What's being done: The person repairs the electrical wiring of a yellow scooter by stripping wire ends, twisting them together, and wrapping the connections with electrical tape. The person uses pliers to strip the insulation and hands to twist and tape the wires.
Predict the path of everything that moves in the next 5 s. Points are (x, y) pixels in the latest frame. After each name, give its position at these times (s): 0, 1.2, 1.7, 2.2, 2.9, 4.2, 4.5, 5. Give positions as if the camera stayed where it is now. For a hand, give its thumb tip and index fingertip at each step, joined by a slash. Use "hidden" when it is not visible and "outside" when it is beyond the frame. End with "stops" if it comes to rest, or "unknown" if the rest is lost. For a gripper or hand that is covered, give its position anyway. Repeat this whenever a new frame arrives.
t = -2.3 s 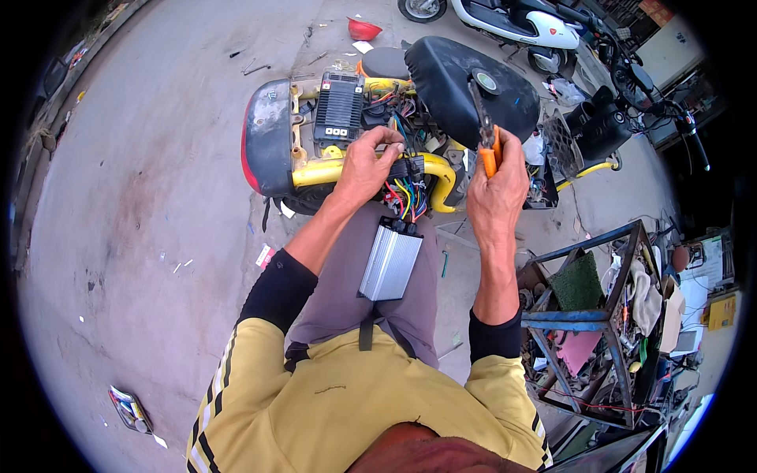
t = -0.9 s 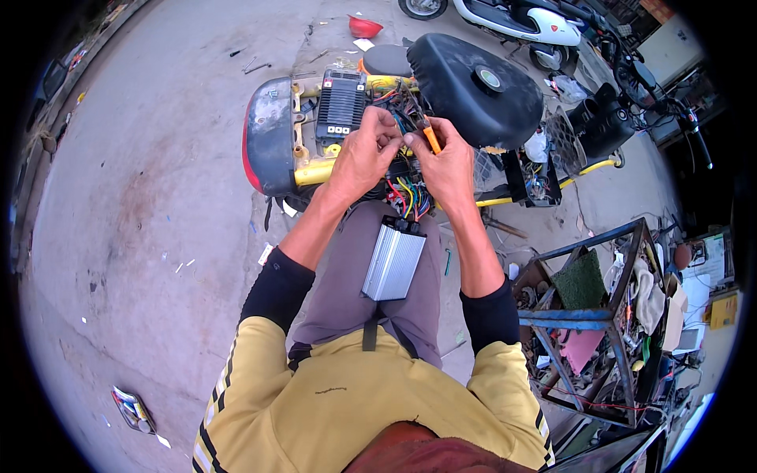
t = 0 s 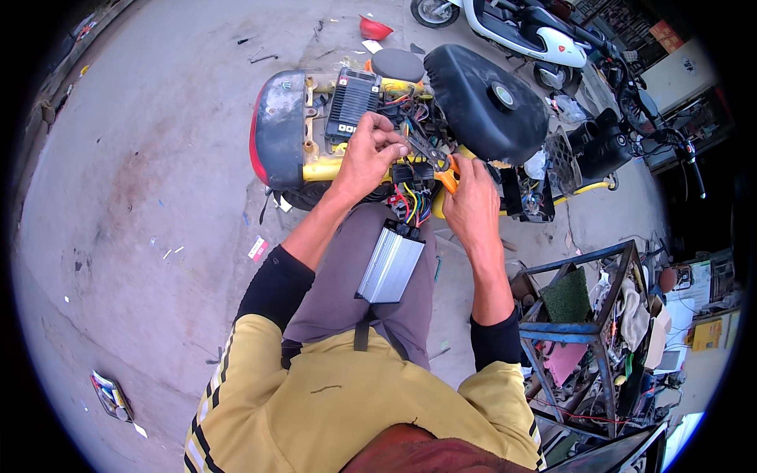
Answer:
orange-handled wire stripping pliers: (438, 167) (434, 169) (509, 137) (437, 157) (433, 143) (431, 178) stops
right hand: (450, 183)/(453, 156) (450, 182)/(453, 169) (501, 148)/(519, 136) (428, 167)/(437, 149) (414, 151)/(423, 136) (442, 194)/(447, 172) (443, 195)/(447, 174) (441, 192)/(448, 179)

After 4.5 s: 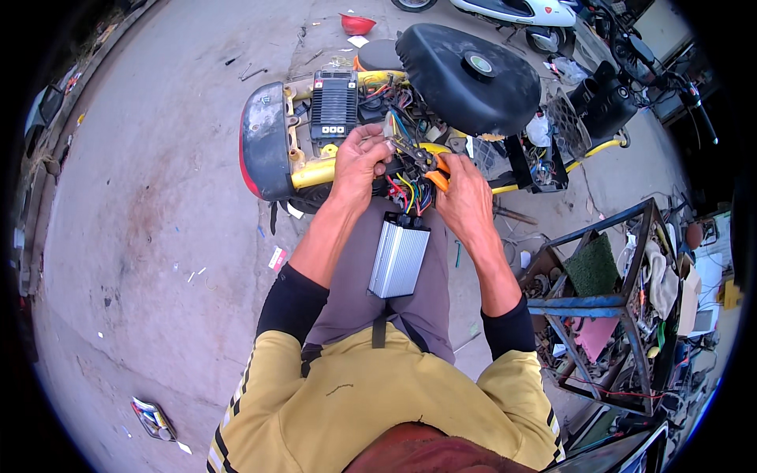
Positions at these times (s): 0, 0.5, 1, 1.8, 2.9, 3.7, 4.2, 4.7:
orange-handled wire stripping pliers: (428, 164) (428, 163) (526, 129) (502, 70) (515, 79) stops
bundle of thin colored wires: (394, 143) (395, 143) (394, 149) (385, 149) (383, 161) (386, 158) stops
left hand: (392, 146)/(380, 129) (393, 144)/(380, 129) (390, 147)/(381, 136) (379, 152)/(379, 141) (378, 173)/(374, 172) (375, 158)/(383, 146) (379, 166)/(380, 159) (373, 149)/(373, 144)
right hand: (441, 179)/(441, 157) (439, 176)/(444, 163) (492, 146)/(507, 130) (508, 63)/(523, 61) (391, 171)/(395, 163) (394, 171)/(399, 164) (390, 176)/(392, 168) (399, 167)/(402, 159)

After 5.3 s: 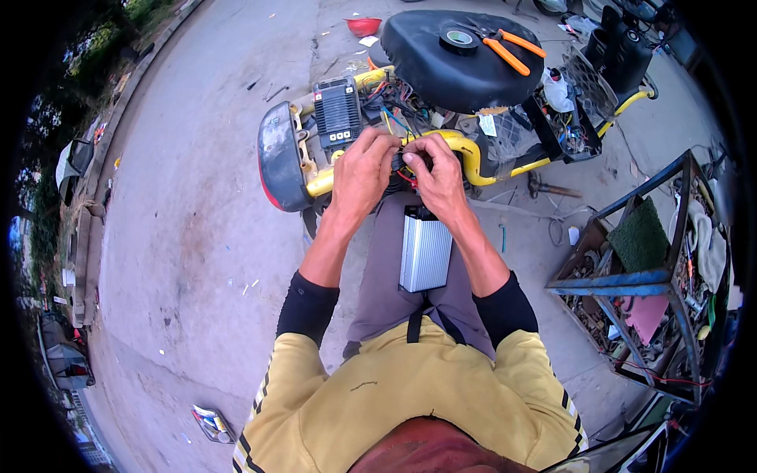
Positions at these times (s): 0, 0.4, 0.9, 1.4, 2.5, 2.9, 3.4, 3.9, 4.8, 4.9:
left hand: (391, 148)/(394, 141) (384, 150)/(382, 148) (392, 157)/(392, 145) (386, 153)/(384, 154) (389, 152)/(389, 143) (391, 154)/(388, 150) (390, 153)/(387, 148) stops
right hand: (408, 156)/(410, 150) (406, 153)/(411, 149) (404, 154)/(408, 147) (404, 160)/(408, 153) (404, 154)/(407, 142) (403, 153)/(404, 145) (402, 146)/(405, 140) (398, 144)/(406, 136) stops

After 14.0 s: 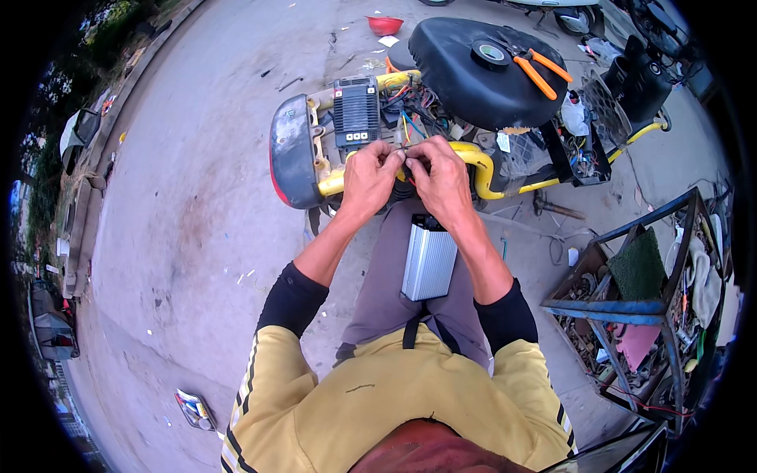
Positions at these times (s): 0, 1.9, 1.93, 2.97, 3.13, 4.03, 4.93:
left hand: (399, 154)/(396, 156) (405, 151)/(402, 159) (404, 150)/(403, 159) (401, 152)/(405, 155) (402, 151)/(406, 155) (407, 149)/(408, 151) (246, 428)/(263, 423)
right hand: (411, 160)/(412, 153) (416, 160)/(415, 155) (415, 160)/(415, 156) (411, 155)/(414, 133) (409, 152)/(413, 132) (415, 153)/(422, 136) (493, 79)/(486, 62)

